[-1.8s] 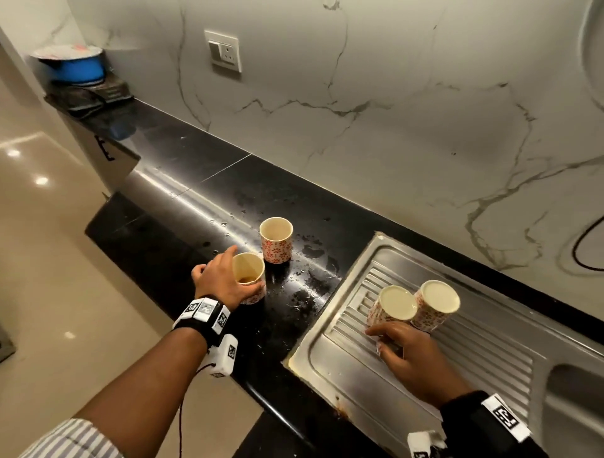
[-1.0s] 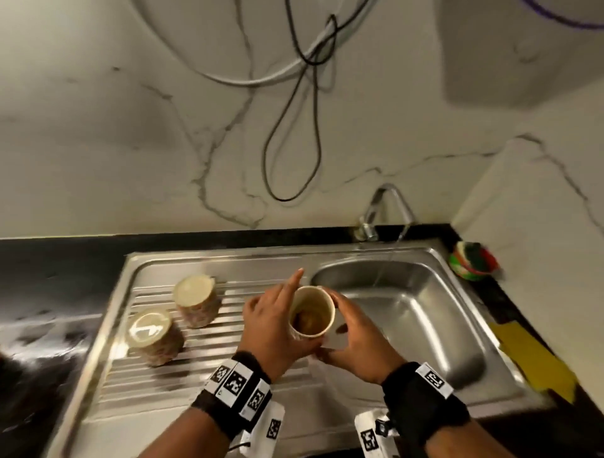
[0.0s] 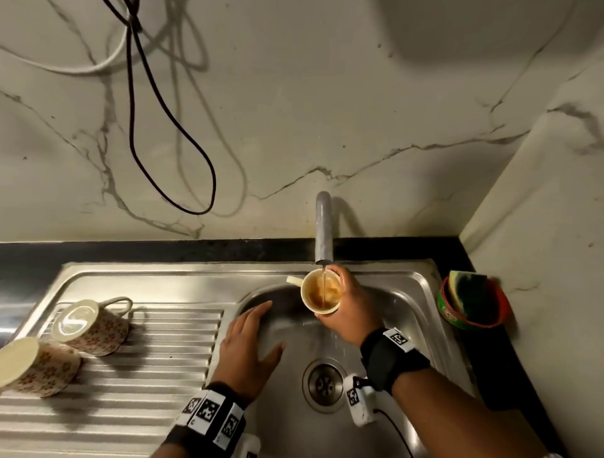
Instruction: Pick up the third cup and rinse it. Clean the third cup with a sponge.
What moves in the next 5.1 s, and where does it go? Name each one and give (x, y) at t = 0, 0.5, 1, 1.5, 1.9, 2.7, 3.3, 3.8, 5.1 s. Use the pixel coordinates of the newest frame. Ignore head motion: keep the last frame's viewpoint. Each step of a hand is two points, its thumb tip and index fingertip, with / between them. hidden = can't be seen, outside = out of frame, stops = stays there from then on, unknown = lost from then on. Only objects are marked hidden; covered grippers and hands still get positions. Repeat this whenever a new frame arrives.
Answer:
cream mug with red flowers: (322, 291) (302, 300) (321, 290) (327, 294) (342, 318) (325, 318) (295, 349) (277, 365) (270, 336)
green and yellow sponge: (470, 294) (470, 294) (470, 294) (470, 294) (463, 289) (335, 321) (306, 369) (304, 333) (302, 322)
left hand: (281, 347)/(270, 304) (296, 306)/(277, 280) (351, 298)/(314, 270) (310, 271)/(322, 298) (362, 330)/(327, 294) (346, 357)/(308, 284) (318, 390)/(259, 294) (294, 378)/(263, 312) (240, 325)/(287, 329)
right hand: (308, 318)/(321, 270) (302, 295)/(312, 277) (335, 283)/(308, 303) (344, 298)/(336, 308) (467, 295)/(467, 288) (339, 348)/(327, 317) (308, 393)/(289, 363) (306, 358)/(302, 320) (309, 348)/(308, 312)

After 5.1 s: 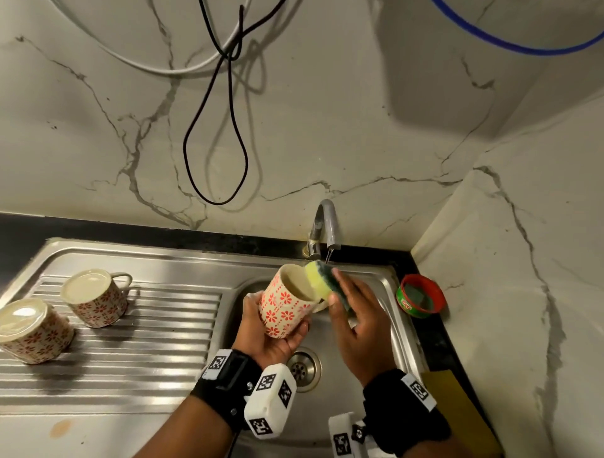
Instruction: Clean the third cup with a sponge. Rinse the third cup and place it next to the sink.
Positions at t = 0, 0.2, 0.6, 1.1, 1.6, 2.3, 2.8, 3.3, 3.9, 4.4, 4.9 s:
cream mug with red flowers: (288, 301) (297, 313) (295, 313) (294, 309) (298, 319) (317, 317) (339, 324) (334, 314) (330, 284) (338, 278) (301, 284)
green and yellow sponge: (326, 282) (316, 307) hidden hidden hidden hidden (431, 291) (426, 291) stops
left hand: (268, 290)/(298, 299) (282, 288)/(306, 311) (287, 290)/(293, 281) (294, 307)/(292, 290) (292, 308)/(297, 286) (326, 334)/(307, 294) (327, 302)/(331, 320) (323, 292)/(334, 317) (343, 276)/(332, 262) (330, 259)/(329, 271) (316, 291)/(295, 270)
right hand: (333, 298)/(332, 274) (314, 324)/(310, 309) (291, 313)/(281, 302) (306, 306)/(294, 296) (309, 314)/(299, 301) (345, 332)/(333, 315) (436, 295)/(438, 280) (394, 291)/(391, 279) (340, 278)/(316, 279) (334, 269)/(338, 256) (309, 265)/(301, 271)

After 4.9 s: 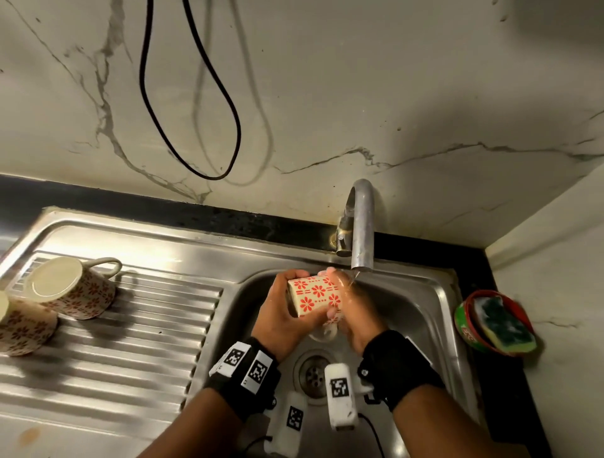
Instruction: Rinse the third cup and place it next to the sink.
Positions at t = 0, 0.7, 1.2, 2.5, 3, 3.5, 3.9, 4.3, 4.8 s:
cream mug with red flowers: (316, 297) (321, 303) (335, 316) (335, 305) (352, 320) (326, 296) (337, 289) (338, 309) (332, 307)
left hand: (333, 316)/(308, 278) (317, 302)/(308, 284) (330, 300)/(324, 284) (353, 338)/(341, 280) (353, 351)/(352, 296) (335, 330)/(326, 271) (347, 326)/(343, 277) (348, 335)/(344, 287) (349, 337)/(338, 282)
right hand: (330, 271)/(320, 275) (330, 298)/(337, 271) (355, 288)/(342, 283) (334, 282)/(328, 308) (359, 278)/(336, 281) (361, 269)/(343, 284) (334, 265)/(314, 287) (346, 267)/(320, 286) (324, 303)/(324, 313)

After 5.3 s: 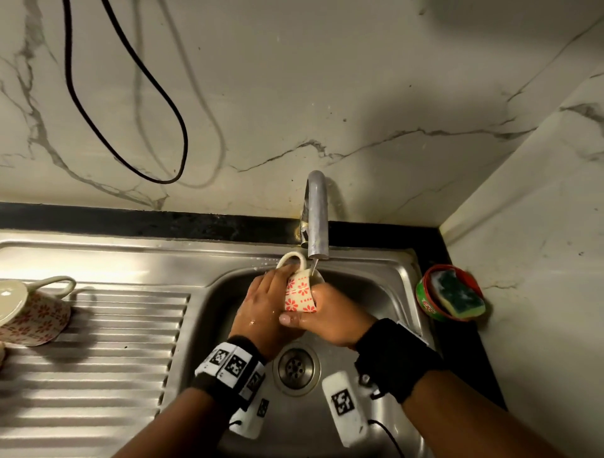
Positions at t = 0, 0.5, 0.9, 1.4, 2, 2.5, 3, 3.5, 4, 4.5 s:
cream mug with red flowers: (300, 292) (319, 283) (313, 284) (312, 305) (313, 282) (309, 286) (304, 287) (285, 293) (305, 285) (321, 303)
left hand: (309, 319)/(296, 271) (325, 311)/(312, 269) (283, 278)/(291, 272) (338, 324)/(314, 285) (333, 287)/(305, 264) (331, 309)/(306, 258) (338, 313)/(298, 269) (309, 326)/(279, 291) (329, 325)/(298, 280) (355, 330)/(326, 261)
right hand: (284, 324)/(281, 304) (299, 310)/(315, 264) (299, 315)/(320, 259) (317, 278)/(292, 310) (336, 288)/(315, 314) (314, 280)/(291, 297) (331, 275)/(303, 288) (283, 325)/(308, 316) (299, 304)/(323, 306) (319, 308)/(298, 323)

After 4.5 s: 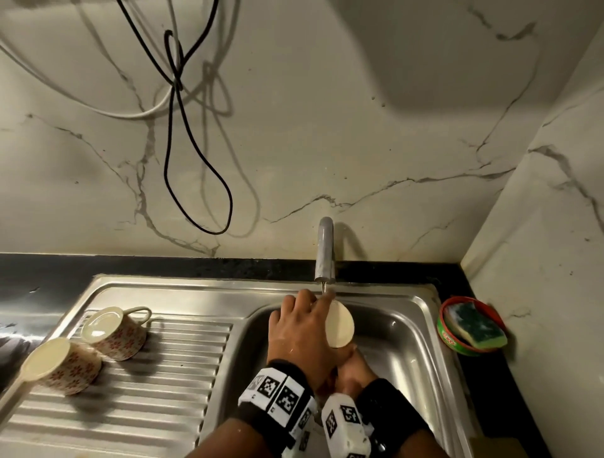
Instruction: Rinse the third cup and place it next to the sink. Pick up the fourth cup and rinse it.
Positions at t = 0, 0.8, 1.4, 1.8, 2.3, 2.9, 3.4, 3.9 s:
cream mug with red flowers: (335, 325) (189, 373) (129, 380) (98, 387) stops
cream mug with red flowers: hidden outside outside outside outside outside (153, 393) (314, 348)
left hand: (357, 342)/(332, 285) (162, 406)/(160, 344) (87, 412)/(107, 352) (42, 399)/(55, 350) outside outside (147, 450)/(148, 335) (324, 382)/(309, 332)
right hand: (332, 328)/(314, 340) (162, 405)/(158, 366) (73, 412)/(86, 369) (60, 400)/(62, 350) outside outside (109, 421)/(147, 368) (297, 379)/(309, 337)

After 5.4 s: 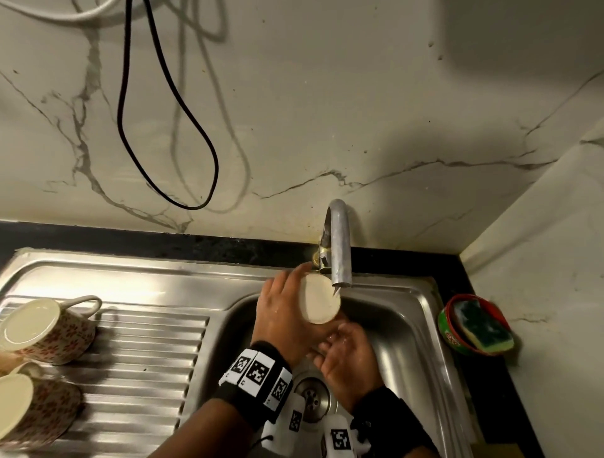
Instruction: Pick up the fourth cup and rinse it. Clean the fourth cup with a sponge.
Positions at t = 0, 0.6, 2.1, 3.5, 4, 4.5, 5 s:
cream mug with red flowers: (318, 299) (336, 315) (344, 388) outside (322, 438) (274, 428) (313, 407)
green and yellow sponge: (483, 326) (483, 326) (464, 315) hidden hidden hidden hidden
left hand: (347, 326)/(318, 272) (351, 337)/(330, 275) (365, 380)/(349, 396) outside/(344, 394) (323, 444)/(304, 353) (285, 445)/(276, 355) (313, 443)/(304, 343)
right hand: (338, 316)/(322, 307) (328, 289)/(324, 288) (462, 324)/(465, 307) (353, 411)/(332, 411) (303, 417)/(295, 391) (255, 413)/(260, 387) (295, 403)/(310, 351)

